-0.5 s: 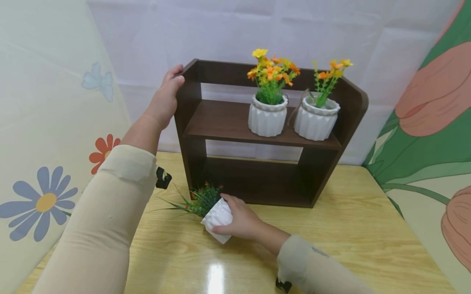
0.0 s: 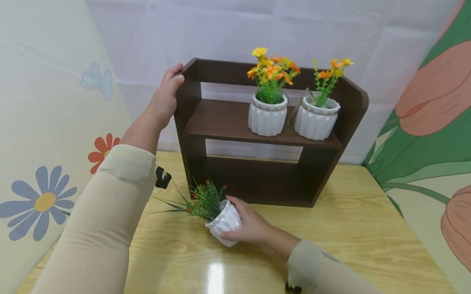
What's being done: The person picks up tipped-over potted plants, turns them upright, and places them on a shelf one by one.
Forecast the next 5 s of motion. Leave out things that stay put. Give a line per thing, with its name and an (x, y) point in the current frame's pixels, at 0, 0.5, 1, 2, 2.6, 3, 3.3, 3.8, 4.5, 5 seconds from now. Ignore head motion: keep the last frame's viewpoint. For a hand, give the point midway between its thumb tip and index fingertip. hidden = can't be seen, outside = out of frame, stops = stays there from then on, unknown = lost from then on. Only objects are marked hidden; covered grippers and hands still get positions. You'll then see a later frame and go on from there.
white pot with green plant and small red flowers: (223, 220) (230, 223) (237, 225) (241, 229) (242, 228) (242, 228) (242, 228) (241, 226) (238, 215) (235, 200)
right hand: (216, 214) (224, 217) (233, 221) (241, 226) (240, 227) (238, 227) (238, 226) (237, 225) (234, 213) (230, 199)

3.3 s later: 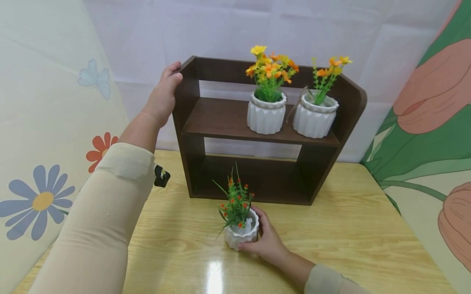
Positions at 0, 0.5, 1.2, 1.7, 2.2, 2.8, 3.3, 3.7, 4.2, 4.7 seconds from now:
white pot with green plant and small red flowers: (241, 226) (240, 225) (237, 214) (234, 199) (228, 180) (223, 152) (217, 128) (217, 116) (215, 108) (214, 104)
right hand: (237, 225) (236, 223) (233, 212) (229, 197) (222, 179) (218, 147) (213, 121) (211, 110) (210, 102) (209, 99)

